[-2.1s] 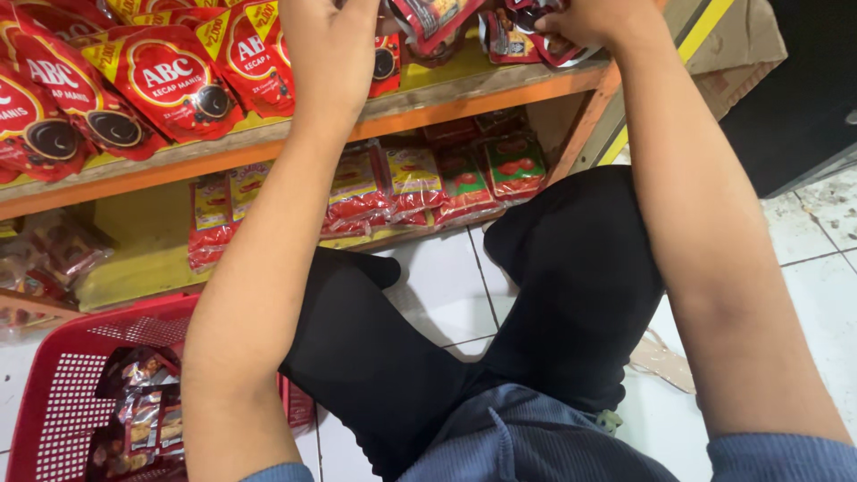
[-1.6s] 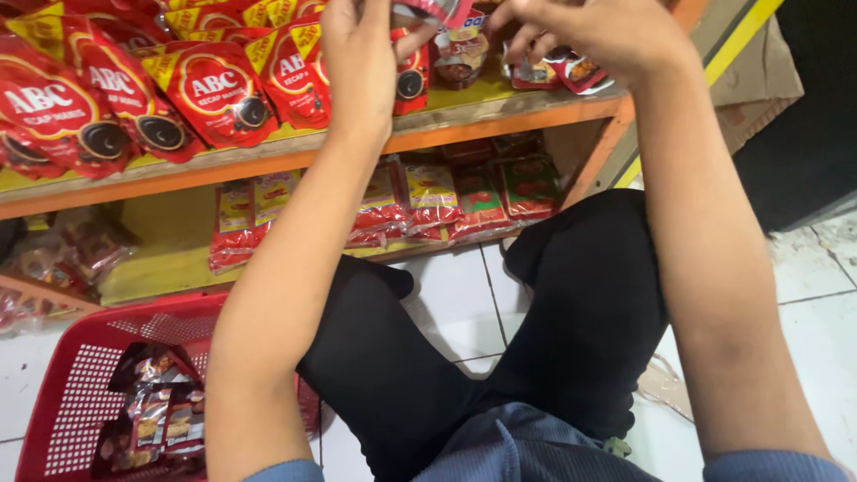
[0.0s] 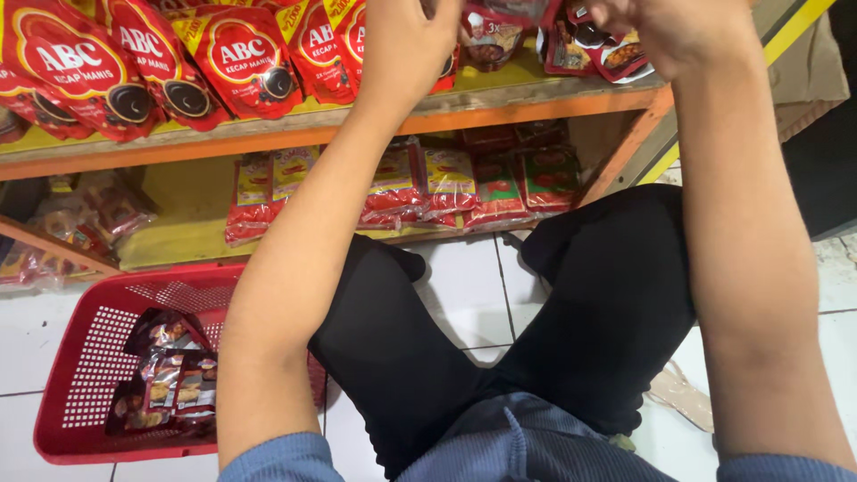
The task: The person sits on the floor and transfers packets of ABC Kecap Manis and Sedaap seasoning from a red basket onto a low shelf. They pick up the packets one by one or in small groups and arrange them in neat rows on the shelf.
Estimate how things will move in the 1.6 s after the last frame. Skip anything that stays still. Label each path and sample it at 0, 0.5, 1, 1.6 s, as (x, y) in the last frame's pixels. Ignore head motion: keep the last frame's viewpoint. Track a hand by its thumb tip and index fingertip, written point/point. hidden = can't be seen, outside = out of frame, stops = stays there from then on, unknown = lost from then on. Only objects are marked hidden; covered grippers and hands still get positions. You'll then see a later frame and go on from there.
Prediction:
red Sedaap sauce pouch: (509, 9) (505, 42) (506, 38) (498, 26)
right hand: outside/(613, 10) (544, 8)/(541, 27) (498, 82)/(543, 38) (490, 57)/(529, 14)

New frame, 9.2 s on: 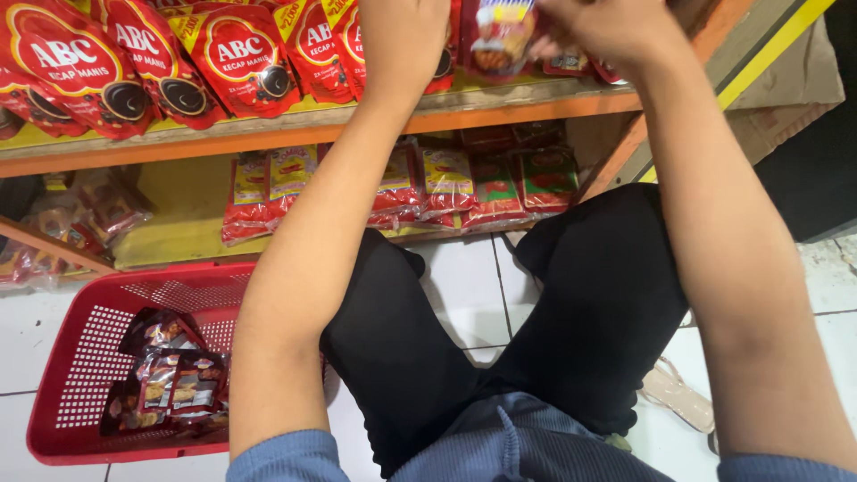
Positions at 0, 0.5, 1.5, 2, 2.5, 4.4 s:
red Sedaap sauce pouch: (499, 33) (507, 31) (499, 10) (499, 31) (499, 31) hidden
red Sedaap sauce pouch: (609, 70) (609, 70) (609, 70) (609, 70) (616, 37) (555, 56)
right hand: outside/(536, 2) (487, 58)/outside (482, 37)/outside (540, 32)/(555, 24) (572, 57)/(603, 20) outside/(539, 10)

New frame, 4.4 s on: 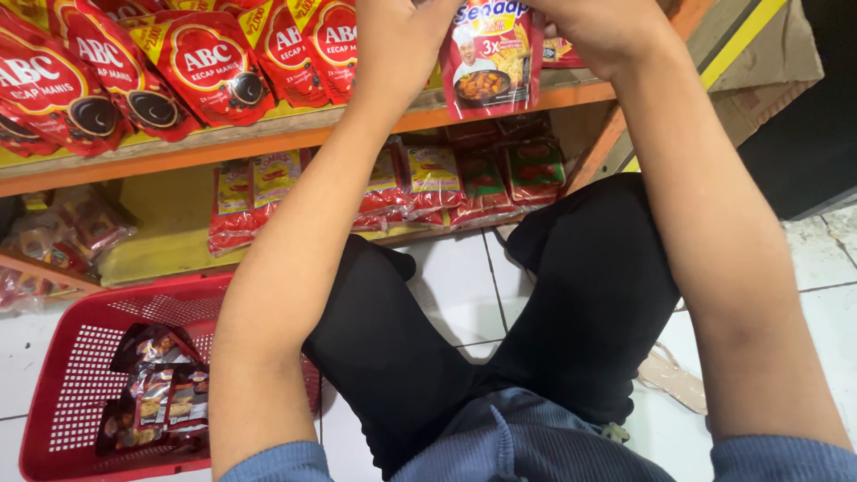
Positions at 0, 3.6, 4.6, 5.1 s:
red Sedaap sauce pouch: (491, 54) (466, 29) stops
right hand: outside/(511, 3) (457, 22)/(463, 27) unknown

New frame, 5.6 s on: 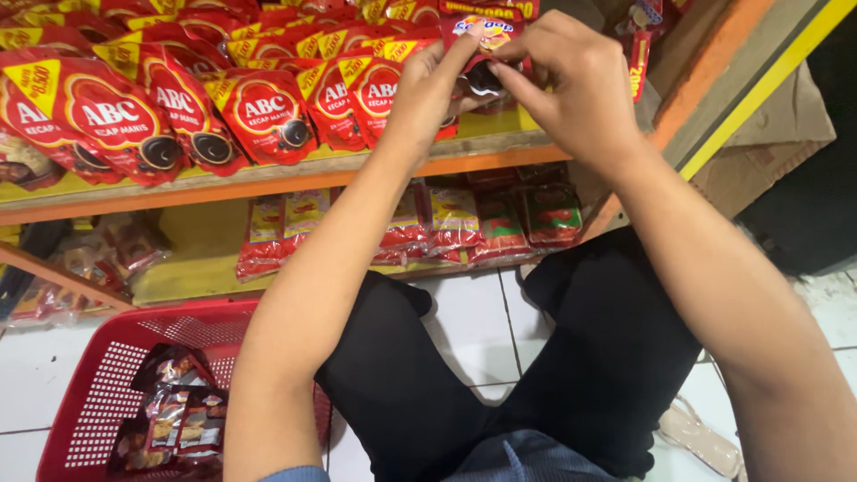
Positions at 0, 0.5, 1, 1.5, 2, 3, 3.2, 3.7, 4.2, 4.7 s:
red Sedaap sauce pouch: (483, 46) (475, 15) (503, 48) (506, 85) (506, 84) (516, 83) (504, 87) (502, 80) stops
left hand: (468, 34)/(488, 52) (463, 24)/(477, 13) (485, 43)/(493, 31) (491, 50)/(498, 43) (485, 34)/(500, 40) (472, 28)/(476, 28) (474, 30)/(478, 28) (478, 30)/(478, 23) (480, 37)/(480, 29) (500, 48)/(493, 43)
right hand: (499, 69)/(503, 47) (520, 27)/outside (528, 45)/(528, 59) (529, 53)/(521, 52) (534, 42)/(525, 50) (531, 93)/(538, 86) (514, 99)/(520, 93) (481, 108)/(529, 71) (477, 111)/(528, 69) (486, 115)/(519, 72)

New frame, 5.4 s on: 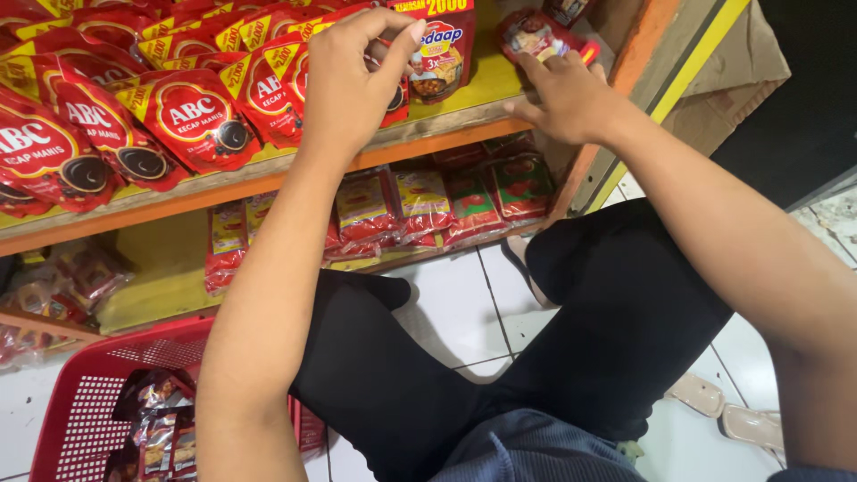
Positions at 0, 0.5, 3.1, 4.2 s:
red Sedaap sauce pouch: (544, 42) (533, 70) (426, 59) (436, 56)
left hand: (422, 29)/(418, 36) (433, 37)/(424, 39) (384, 16)/(364, 7) (415, 33)/(417, 25)
right hand: (511, 112)/(526, 55) (535, 120)/(531, 106) (419, 82)/(457, 21) (542, 42)/outside

